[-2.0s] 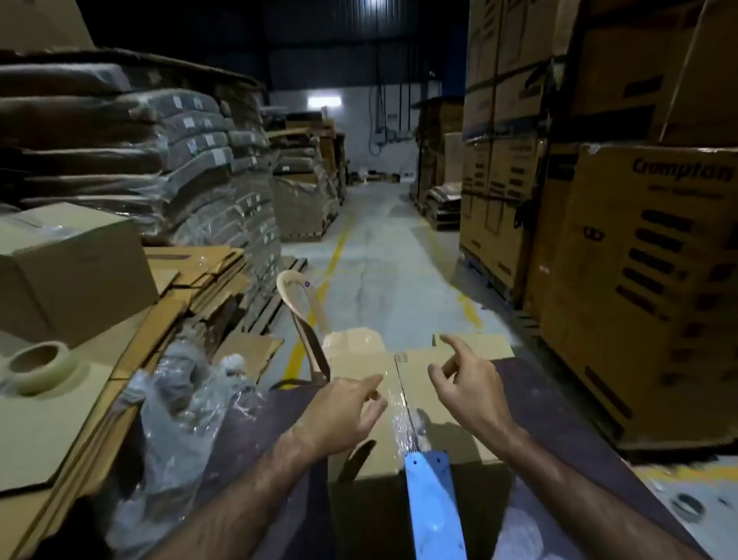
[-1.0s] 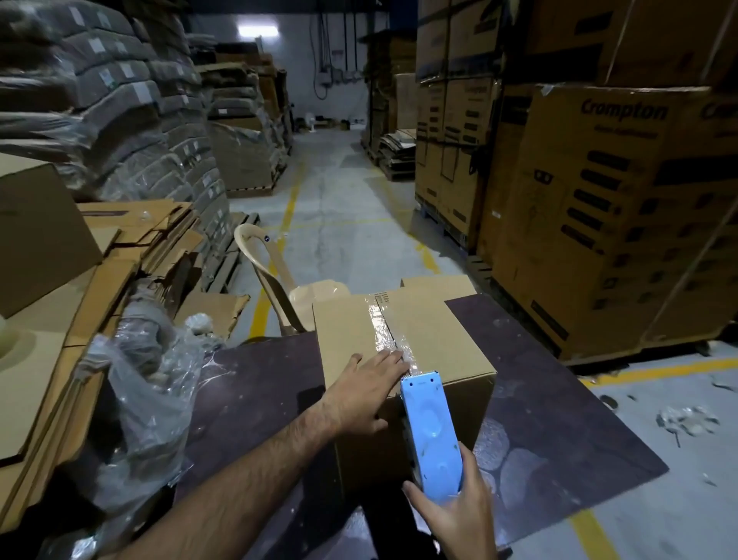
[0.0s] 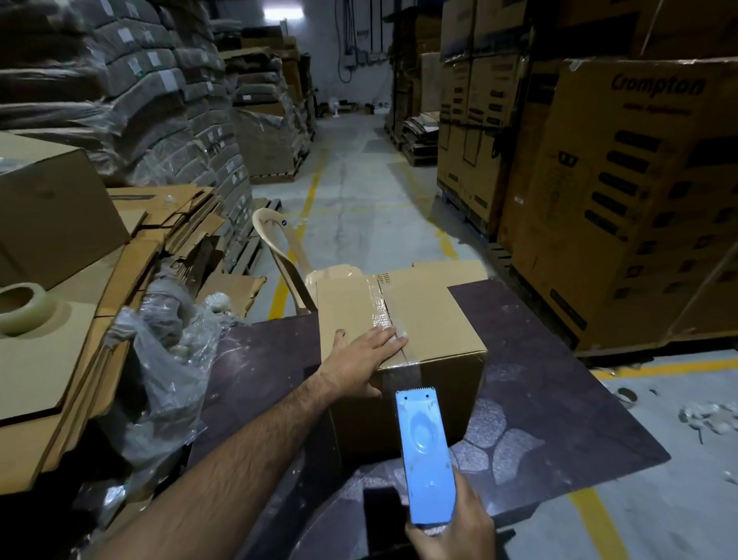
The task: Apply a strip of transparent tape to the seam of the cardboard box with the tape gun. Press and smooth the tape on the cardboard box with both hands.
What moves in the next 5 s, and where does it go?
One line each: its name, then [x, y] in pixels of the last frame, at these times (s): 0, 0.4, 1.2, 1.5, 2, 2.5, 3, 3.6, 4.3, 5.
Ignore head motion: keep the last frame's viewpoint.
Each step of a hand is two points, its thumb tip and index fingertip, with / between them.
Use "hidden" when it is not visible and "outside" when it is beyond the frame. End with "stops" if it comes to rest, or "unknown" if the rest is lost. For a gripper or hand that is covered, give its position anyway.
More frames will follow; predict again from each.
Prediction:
blue tape gun with clear tape roll: [426, 457] [431, 493] [416, 448] [433, 463] [498, 421] [523, 398] [516, 388] [516, 393] [516, 340] [516, 340]
left hand: [380, 390]/[403, 332] [380, 391]/[403, 331] [379, 392]/[403, 331] [379, 393]/[402, 330] [397, 399]/[403, 325] [409, 394]/[403, 318] [404, 401]/[401, 319] [386, 394]/[375, 320] [373, 392]/[353, 318] [371, 392]/[353, 318]
right hand: [401, 523]/[425, 463] [430, 503]/[441, 449] [392, 460]/[423, 407] [415, 454]/[434, 432] [476, 454]/[500, 412] [512, 452]/[519, 419] [499, 426]/[500, 384] [507, 408]/[506, 378] [391, 380]/[384, 357] [390, 380]/[385, 361]

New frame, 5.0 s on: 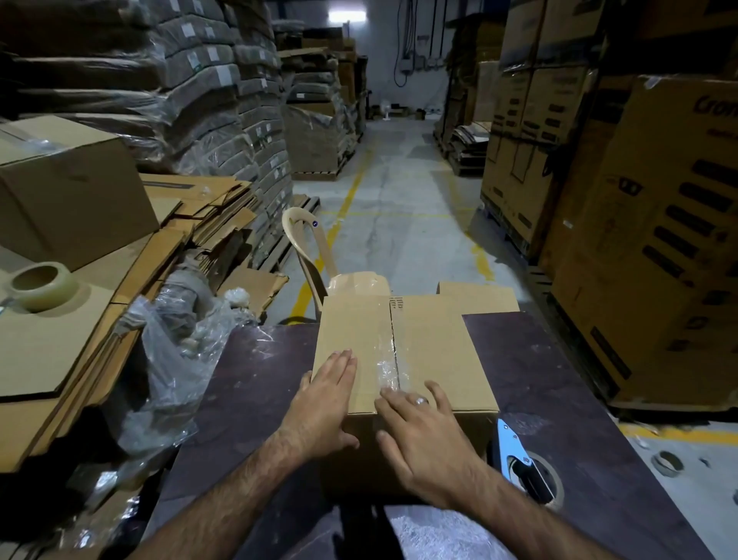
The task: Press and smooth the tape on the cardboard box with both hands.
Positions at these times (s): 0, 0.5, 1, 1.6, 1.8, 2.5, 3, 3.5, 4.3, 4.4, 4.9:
left hand: [362, 434]/[354, 347] [362, 436]/[355, 349] [361, 436]/[353, 347] [361, 435]/[353, 348] [361, 435]/[353, 347] [361, 437]/[354, 349] [361, 436]/[354, 350] [362, 438]/[354, 350] [391, 421]/[354, 388] [388, 439]/[358, 388] [396, 441]/[367, 390]
right hand: [380, 432]/[380, 405] [379, 407]/[377, 387] [396, 393]/[394, 370] [386, 427]/[381, 400] [390, 392]/[383, 377] [391, 411]/[408, 387] [381, 432]/[411, 385] [410, 463]/[409, 391] [407, 417]/[426, 391] [405, 423]/[426, 390] [409, 416]/[425, 394]

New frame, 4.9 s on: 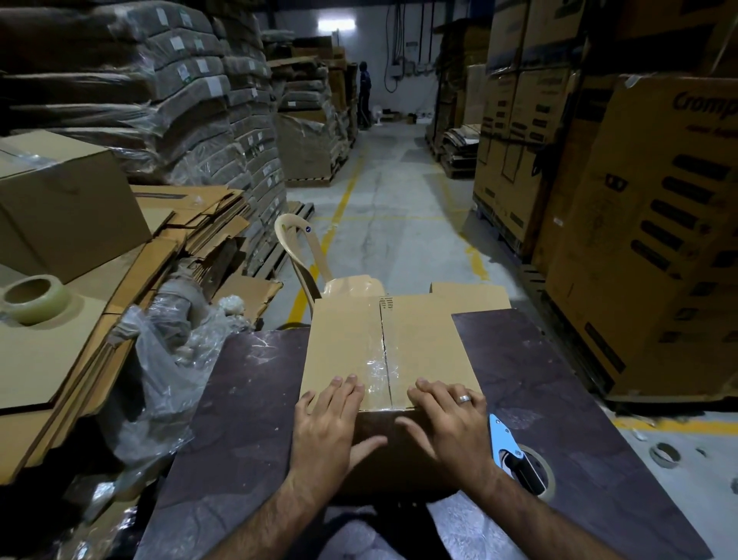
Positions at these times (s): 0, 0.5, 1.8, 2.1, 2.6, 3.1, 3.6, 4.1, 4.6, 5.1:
left hand: [386, 437]/[357, 388] [380, 445]/[358, 392] [352, 412]/[364, 392] [357, 415]/[364, 395] [356, 417]/[363, 394] [354, 417]/[363, 393] [355, 417]/[364, 393] [360, 420]/[363, 394] [359, 439]/[351, 365] [359, 431]/[347, 358]
right hand: [397, 412]/[414, 390] [394, 417]/[415, 386] [371, 422]/[418, 398] [376, 454]/[414, 391] [398, 441]/[410, 393] [381, 406]/[411, 401] [391, 459]/[405, 390] [400, 437]/[407, 397] [401, 439]/[386, 395] [375, 426]/[369, 361]

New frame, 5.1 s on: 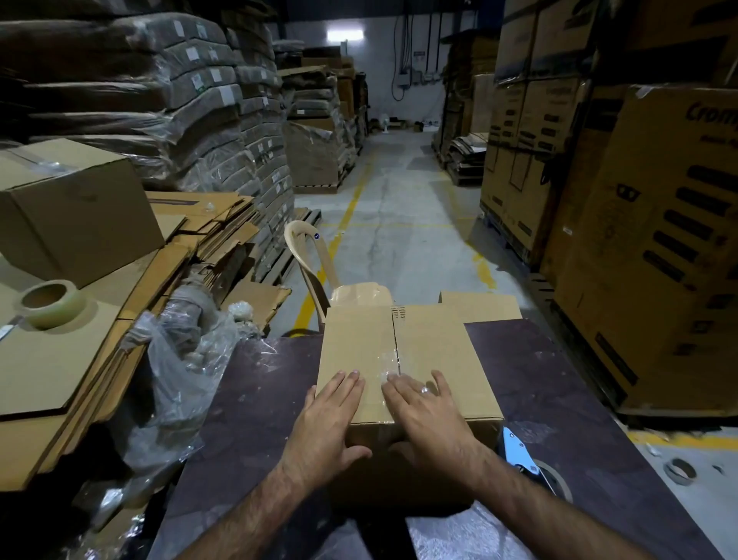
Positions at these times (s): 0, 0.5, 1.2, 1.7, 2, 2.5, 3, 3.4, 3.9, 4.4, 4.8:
left hand: [373, 444]/[361, 369] [371, 444]/[360, 369] [369, 460]/[358, 381] [380, 456]/[352, 390] [387, 419]/[351, 400] [389, 471]/[358, 402] [390, 469]/[361, 405] [389, 439]/[366, 408] [386, 447]/[385, 369] [391, 437]/[391, 368] [375, 461]/[400, 405]
right hand: [389, 439]/[384, 372] [371, 409]/[381, 371] [384, 391]/[387, 370] [399, 424]/[398, 402] [406, 419]/[418, 401] [405, 437]/[419, 402] [403, 444]/[418, 404] [407, 427]/[418, 409] [413, 452]/[403, 387] [426, 437]/[412, 378] [493, 437]/[493, 385]

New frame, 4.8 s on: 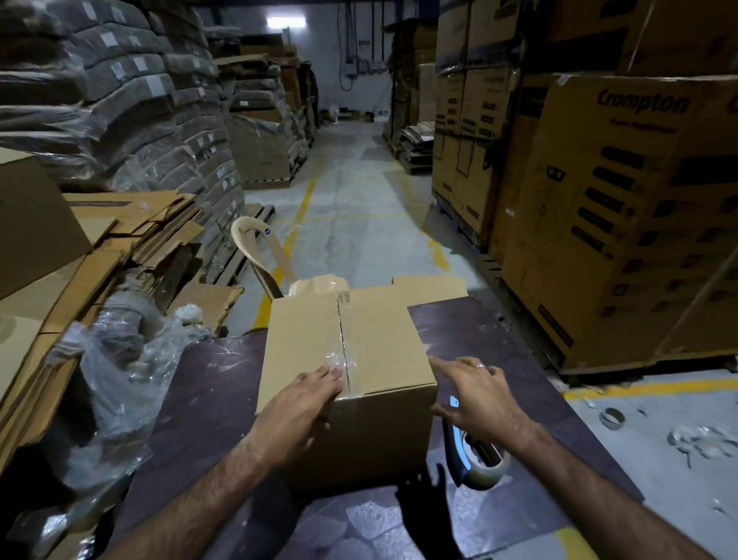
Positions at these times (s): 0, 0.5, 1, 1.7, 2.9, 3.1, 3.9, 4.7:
blue tape gun with clear tape roll: [470, 453] [479, 440] [496, 430] [512, 348] [345, 339] stops
left hand: [323, 441]/[343, 384] [398, 422]/[403, 396] [477, 422]/[476, 389] [496, 358]/[478, 361] [331, 369]/[333, 325] [316, 362]/[324, 331] [334, 366]/[314, 324] [370, 303]/[330, 286]
right hand: [431, 403]/[430, 356] [477, 465]/[483, 455] [484, 466]/[488, 462] [530, 386]/[529, 390] [353, 317]/[350, 329] [354, 321]/[351, 327] [350, 374]/[348, 339] [357, 388]/[351, 379]

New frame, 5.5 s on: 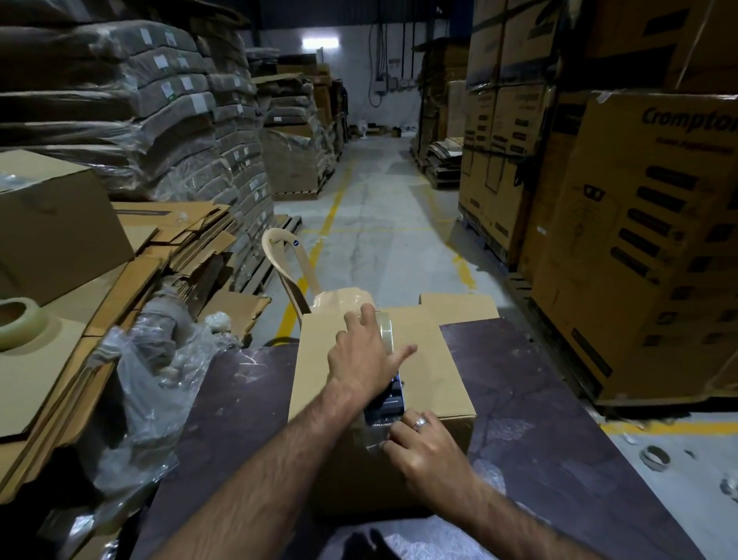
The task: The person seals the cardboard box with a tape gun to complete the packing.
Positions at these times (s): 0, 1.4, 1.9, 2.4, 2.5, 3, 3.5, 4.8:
left hand: [414, 343]/[365, 313] [384, 488]/[378, 466] [380, 476]/[378, 475] [380, 475]/[377, 474] [380, 475]/[378, 476] [375, 451]/[363, 454] [381, 449]/[358, 438] [376, 451]/[357, 437]
right hand: [395, 435]/[395, 450] [416, 469]/[403, 469] [410, 479]/[415, 419] [407, 476]/[401, 452] [407, 468]/[405, 461] [401, 452]/[404, 458] [398, 453]/[404, 464] [415, 447]/[425, 436]

